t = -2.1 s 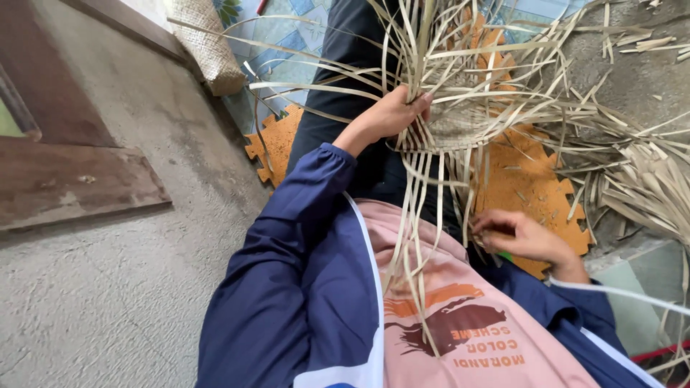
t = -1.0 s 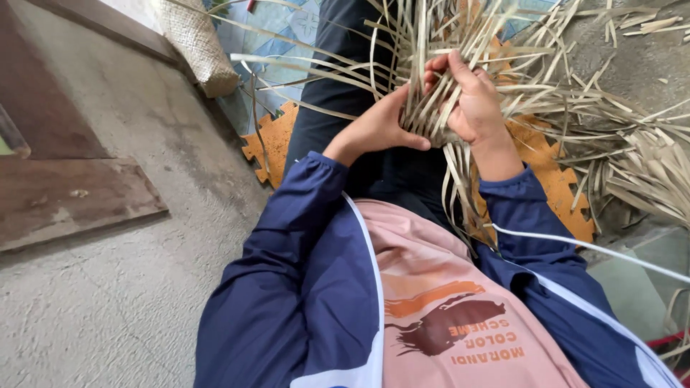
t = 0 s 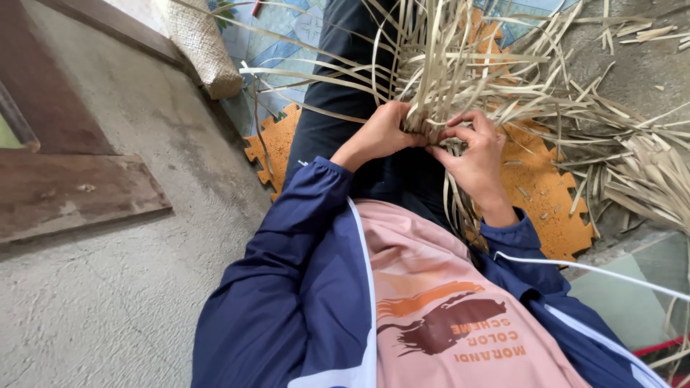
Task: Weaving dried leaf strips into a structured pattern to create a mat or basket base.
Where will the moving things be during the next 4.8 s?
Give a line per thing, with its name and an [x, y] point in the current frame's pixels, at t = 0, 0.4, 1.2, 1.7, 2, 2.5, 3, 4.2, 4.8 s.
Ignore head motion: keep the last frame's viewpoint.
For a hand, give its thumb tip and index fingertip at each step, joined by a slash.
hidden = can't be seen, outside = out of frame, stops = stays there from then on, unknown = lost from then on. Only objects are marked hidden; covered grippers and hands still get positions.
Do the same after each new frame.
partly woven dried leaf basket: [444, 92] [443, 92] [437, 92] [432, 91] [428, 89] [427, 87] [425, 87] [425, 84] [432, 79]
left hand: [428, 146]/[424, 130] [426, 146]/[421, 130] [406, 147]/[410, 123] [399, 144]/[403, 116] [396, 140]/[400, 115] [394, 134]/[392, 114] [392, 130]/[389, 114] [381, 125]/[374, 127] [425, 129]/[398, 120]
right hand: [426, 150]/[438, 142] [424, 150]/[437, 144] [403, 153]/[422, 144] [404, 144]/[417, 139] [396, 147]/[408, 136] [390, 148]/[407, 140] [393, 142]/[405, 140] [400, 134]/[398, 130] [388, 165]/[404, 126]

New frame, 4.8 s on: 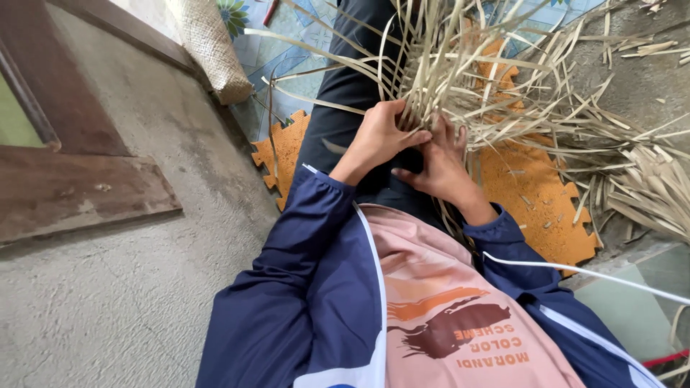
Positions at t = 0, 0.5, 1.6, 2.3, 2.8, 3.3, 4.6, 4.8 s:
partly woven dried leaf basket: [442, 92] [445, 92] [447, 99] [457, 106] [458, 112] [460, 109] [476, 110] [472, 110]
left hand: [434, 139]/[408, 130] [424, 147]/[415, 133] [430, 293]/[468, 287] [416, 149]/[421, 137] [402, 152]/[411, 148] [405, 151]/[413, 146] [459, 157]/[467, 153] [456, 159]/[464, 160]
right hand: [397, 173]/[413, 136] [406, 159]/[421, 120] [460, 95]/[416, 95] [454, 152]/[459, 148] [452, 208]/[450, 215] [513, 205]/[499, 193] [414, 227]/[400, 217] [433, 240]/[412, 224]

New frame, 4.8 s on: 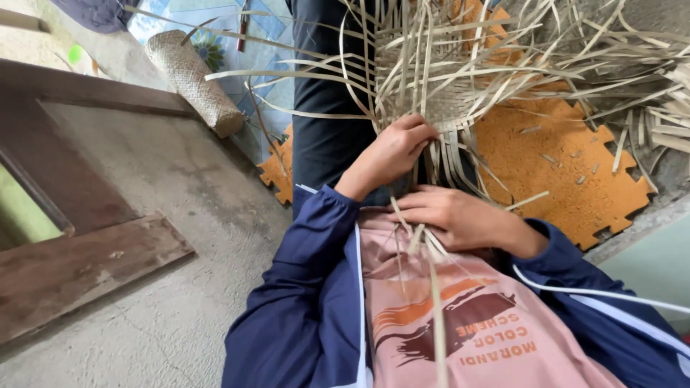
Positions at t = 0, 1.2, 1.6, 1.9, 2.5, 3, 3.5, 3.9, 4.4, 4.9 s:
left hand: [429, 139]/[437, 138] [459, 132]/[463, 130] [460, 140]/[461, 136] [456, 135]/[460, 131] [449, 124]/[453, 121] [458, 145]/[453, 135] [451, 153]/[448, 139] [460, 146]/[454, 136] [463, 147]/[456, 141] [463, 147]/[460, 144]
right hand: [420, 228]/[396, 217] [467, 152]/[471, 143] [473, 151]/[474, 138] [476, 146]/[473, 134] [461, 147]/[466, 142] [464, 142]/[460, 143] [462, 148]/[461, 149] [460, 151]/[460, 146] [469, 155]/[474, 139] [461, 157]/[471, 138]

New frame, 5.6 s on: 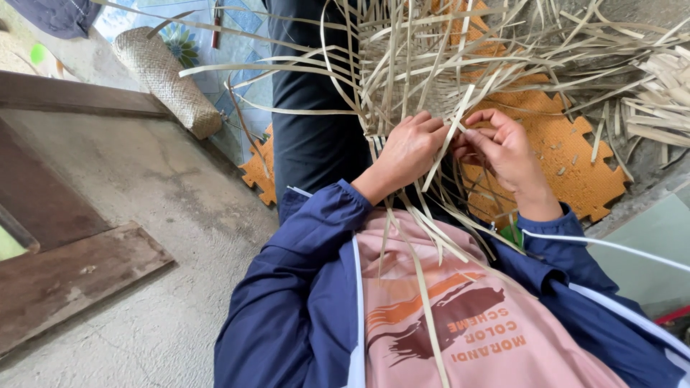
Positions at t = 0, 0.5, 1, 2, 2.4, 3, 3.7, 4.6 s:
left hand: [450, 138]/[441, 138] [452, 135]/[446, 135] [454, 128]/[455, 120] [454, 134]/[443, 134] [459, 130]/[449, 130] [455, 141]/[454, 143] [462, 134]/[459, 135] [472, 152]/[468, 146]
right hand: [469, 131]/[470, 120] [469, 131]/[469, 123] [461, 142]/[464, 143] [492, 111]/[479, 114] [461, 135]/[458, 133] [466, 129]/[462, 128] [468, 149]/[468, 142] [475, 131]/[466, 129]

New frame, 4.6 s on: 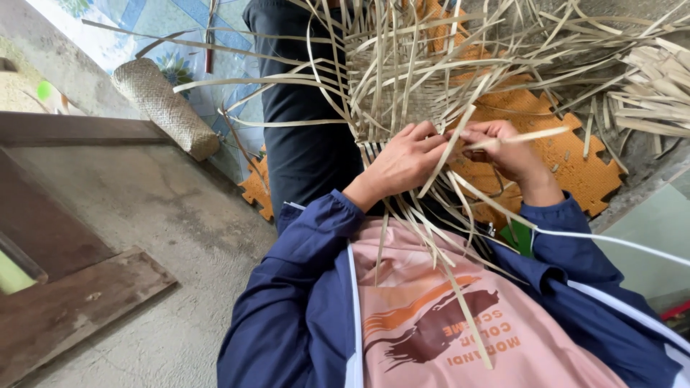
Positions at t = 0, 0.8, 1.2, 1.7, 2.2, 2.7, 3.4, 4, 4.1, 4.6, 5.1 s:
partly woven dried leaf basket: [399, 88] [393, 92] [395, 88] [384, 95] [359, 82] [365, 76] [358, 60] [356, 96] [357, 98] [358, 87] [359, 83]
left hand: [453, 156]/[451, 150] [416, 87]/[411, 94] [359, 124]/[383, 106] [371, 142]/[368, 142] [336, 98]/[320, 82] [357, 97]/[346, 83] [372, 77]/[363, 57] [354, 188]/[392, 165] [349, 197]/[397, 162] [391, 101]/[380, 94] [397, 109]/[376, 80]
right hand: [461, 135]/[453, 134] [431, 160]/[409, 125] [433, 136]/[416, 103] [385, 148]/[384, 140] [344, 84]/[344, 80] [378, 86]/[407, 88] [392, 81]/[392, 70] [424, 123]/[418, 119] [415, 127]/[410, 119] [422, 76]/[416, 77] [400, 69]/[407, 79]

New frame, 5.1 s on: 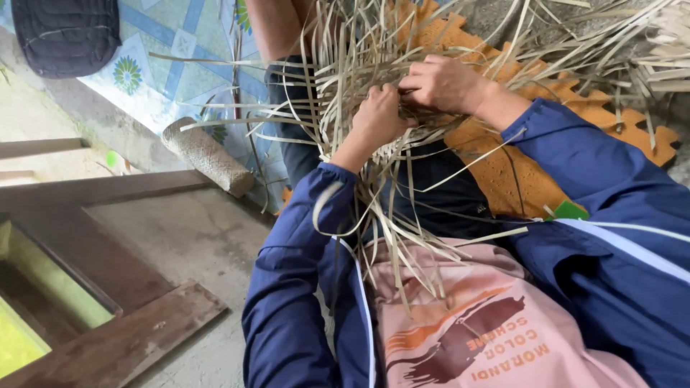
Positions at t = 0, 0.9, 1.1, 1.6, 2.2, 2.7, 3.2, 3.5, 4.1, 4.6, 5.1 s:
partly woven dried leaf basket: [372, 106] [365, 102] [365, 106] [366, 113] [361, 118] [365, 115] [357, 116] [355, 118] [351, 118] stops
left hand: [414, 123]/[389, 99] [403, 123]/[407, 91] [401, 123]/[406, 97] [395, 104]/[406, 98] [393, 120]/[403, 107] [382, 132]/[418, 124] [369, 123]/[404, 117] [282, 141]/[285, 136] [312, 164]/[323, 155] [316, 169]/[322, 159] [321, 170]/[327, 155]
right hand: [409, 86]/[418, 93] [410, 57]/[413, 58] [409, 55]/[408, 53] [426, 133]/[413, 123] [408, 152]/[413, 140] [406, 143]/[412, 137] [405, 146]/[410, 139] [410, 157]/[394, 151] [378, 159]/[372, 153] [382, 161]/[371, 152] [386, 166]/[352, 155]

